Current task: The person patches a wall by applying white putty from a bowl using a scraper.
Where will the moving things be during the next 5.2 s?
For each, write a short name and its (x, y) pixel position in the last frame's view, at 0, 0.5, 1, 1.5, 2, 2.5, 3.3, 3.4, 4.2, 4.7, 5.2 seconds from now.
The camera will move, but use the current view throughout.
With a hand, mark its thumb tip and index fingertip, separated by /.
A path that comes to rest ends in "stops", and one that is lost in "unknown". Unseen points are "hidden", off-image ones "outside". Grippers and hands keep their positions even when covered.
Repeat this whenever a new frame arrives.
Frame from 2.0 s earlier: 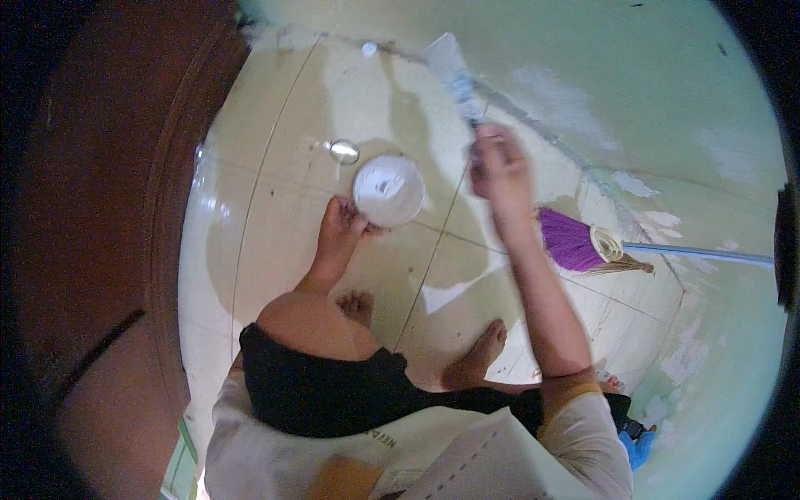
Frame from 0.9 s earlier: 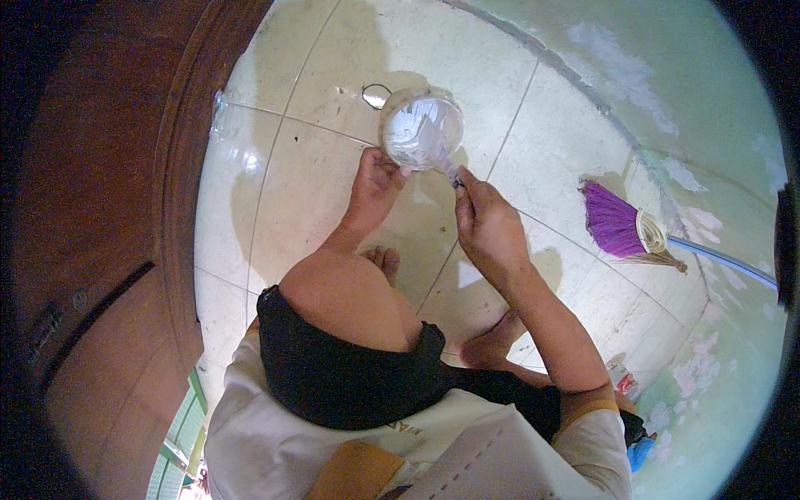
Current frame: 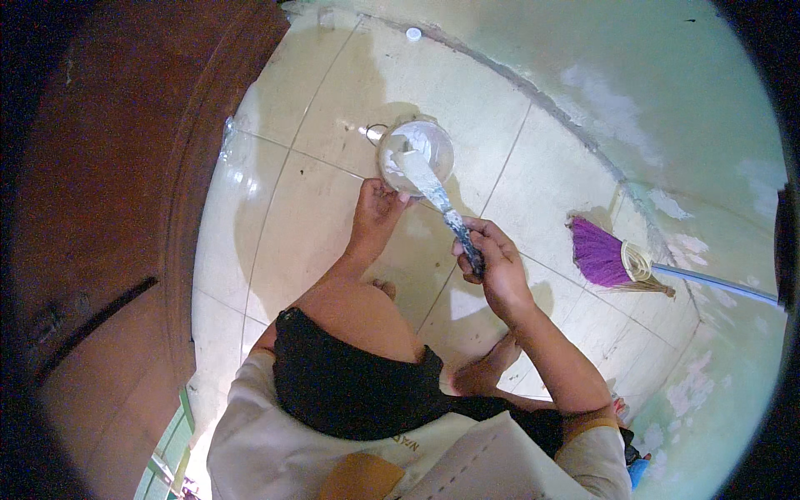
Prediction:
metal putty scraper with dark handle: (440, 203) (520, 135) (540, 148) (535, 151) (534, 149) (546, 151) (529, 87) (521, 75) (545, 53) (554, 61) (536, 34)
left hand: (405, 194)/(393, 186) (405, 194)/(393, 189) (367, 184)/(369, 191) (330, 169)/(332, 184) (332, 169)/(331, 182) (330, 170)/(329, 183) (334, 170)/(333, 183) (335, 170)/(334, 183) (342, 174)/(337, 185) stops
right hand: (475, 234)/(460, 223) (533, 172)/(529, 168) (543, 173)/(539, 173) (536, 174)/(534, 172) (535, 172)/(534, 172) (546, 172)/(544, 172) (539, 111)/(536, 112) (532, 98)/(529, 100) (576, 74)/(570, 76) (573, 83)/(567, 83) (568, 53)/(565, 58)

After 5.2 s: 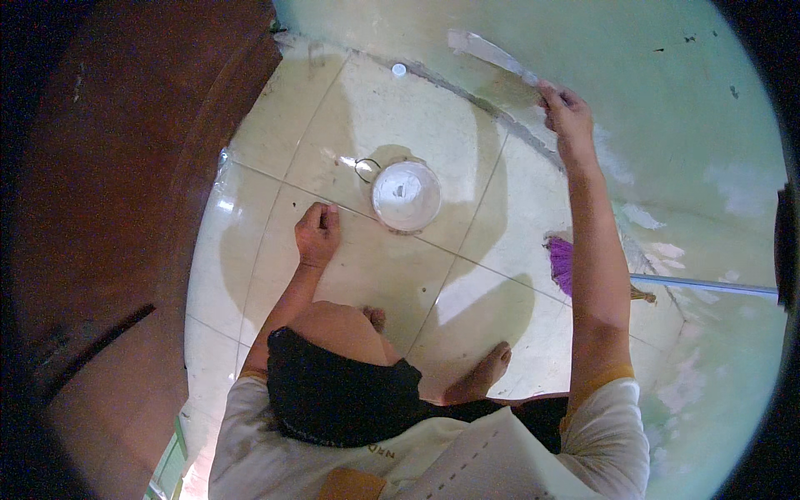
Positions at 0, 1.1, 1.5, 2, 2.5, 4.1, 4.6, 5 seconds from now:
metal putty scraper with dark handle: (515, 69) (526, 67) (497, 68) (489, 64) (536, 80) (511, 64) (477, 69) (550, 64)
right hand: (545, 87)/(541, 91) (556, 79)/(557, 84) (516, 74)/(525, 79) (510, 70)/(518, 76) (559, 93)/(560, 96) (535, 71)/(541, 80) (502, 85)/(500, 71) (570, 89)/(570, 73)

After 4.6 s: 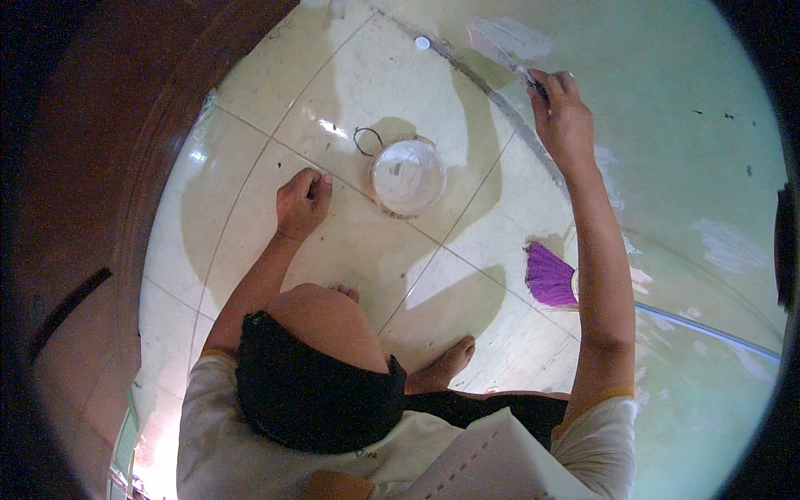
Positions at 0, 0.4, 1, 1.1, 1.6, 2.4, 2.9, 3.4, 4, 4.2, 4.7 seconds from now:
metal putty scraper with dark handle: (512, 65) (587, 83) (592, 88) (609, 103) (518, 57) (595, 96) (582, 99) (536, 126) (495, 184) (458, 203) (441, 179)
left hand: (329, 177)/(318, 185) (328, 179)/(317, 187) (325, 179)/(314, 188) (326, 179)/(315, 187) (330, 178)/(318, 186) (327, 178)/(316, 187) (328, 179)/(318, 186) (326, 175)/(316, 182) (337, 189)/(329, 190) (360, 203)/(360, 204) (387, 212)/(385, 208)
right hand: (534, 88)/(535, 75) (600, 113)/(603, 98) (615, 121)/(618, 106) (626, 136)/(628, 121) (537, 74)/(537, 61) (611, 126)/(614, 112) (606, 134)/(610, 120) (550, 150)/(553, 134) (543, 214)/(544, 196) (488, 233)/(487, 211) (470, 217)/(461, 191)

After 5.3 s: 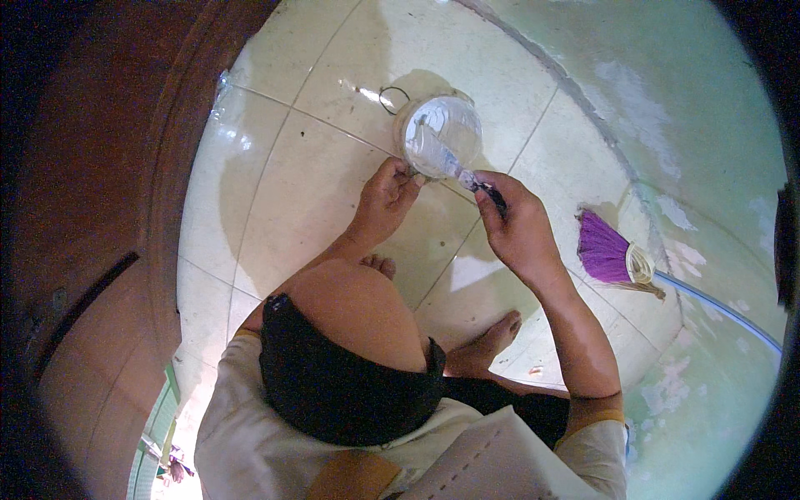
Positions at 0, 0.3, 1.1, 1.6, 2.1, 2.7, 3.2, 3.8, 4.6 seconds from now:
metal putty scraper with dark handle: (460, 172) (454, 171) (505, 109) outside outside outside outside outside outside
round plastic bowl of white putty: (441, 136) (435, 131) (422, 126) stops
left hand: (420, 180)/(414, 174) (416, 175)/(410, 171) (333, 144)/(328, 150) (289, 135)/(286, 145) stops
right hand: (485, 195)/(484, 179) (479, 194)/(475, 182) (517, 125)/(508, 118) outside outside outside outside outside outside

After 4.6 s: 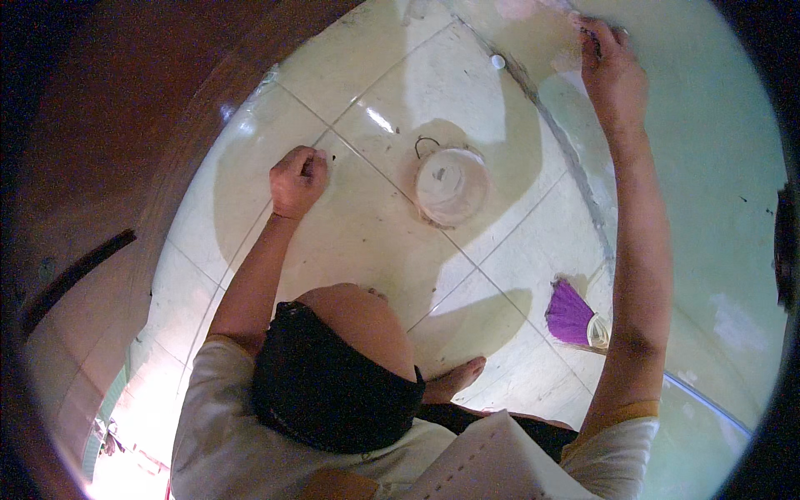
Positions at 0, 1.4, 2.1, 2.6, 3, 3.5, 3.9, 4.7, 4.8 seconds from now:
metal putty scraper with dark handle: (569, 11) (612, 57) (574, 33) (495, 35) (500, 27) (495, 48) (535, 49) (533, 33) (537, 25)
right hand: (586, 38)/(584, 23) (628, 93)/(633, 81) (593, 73)/(603, 56) (513, 59)/(520, 57) (512, 44)/(523, 46) (509, 69)/(518, 71) (544, 69)/(554, 73) (555, 55)/(562, 54) (553, 43)/(561, 43)

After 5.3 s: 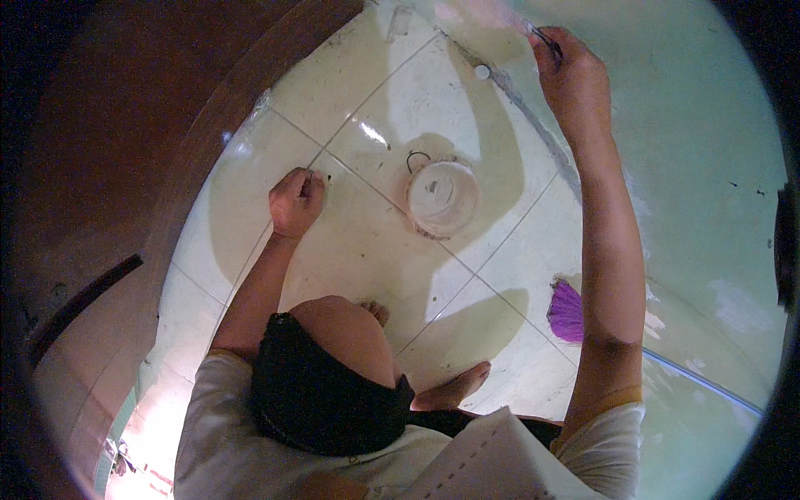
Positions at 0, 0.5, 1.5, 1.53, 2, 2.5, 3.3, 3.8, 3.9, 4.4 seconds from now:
metal putty scraper with dark handle: (521, 24) (543, 44) (488, 54) (495, 57) (470, 44) (485, 72) (493, 53) (520, 85) (523, 94) (480, 60)
right hand: (547, 41)/(552, 38) (565, 64)/(568, 59) (504, 70)/(509, 68) (509, 75)/(514, 72) (485, 64)/(490, 58) (499, 92)/(504, 85) (496, 66)/(512, 71) (525, 100)/(538, 106) (531, 111)/(542, 116) (486, 73)/(500, 77)

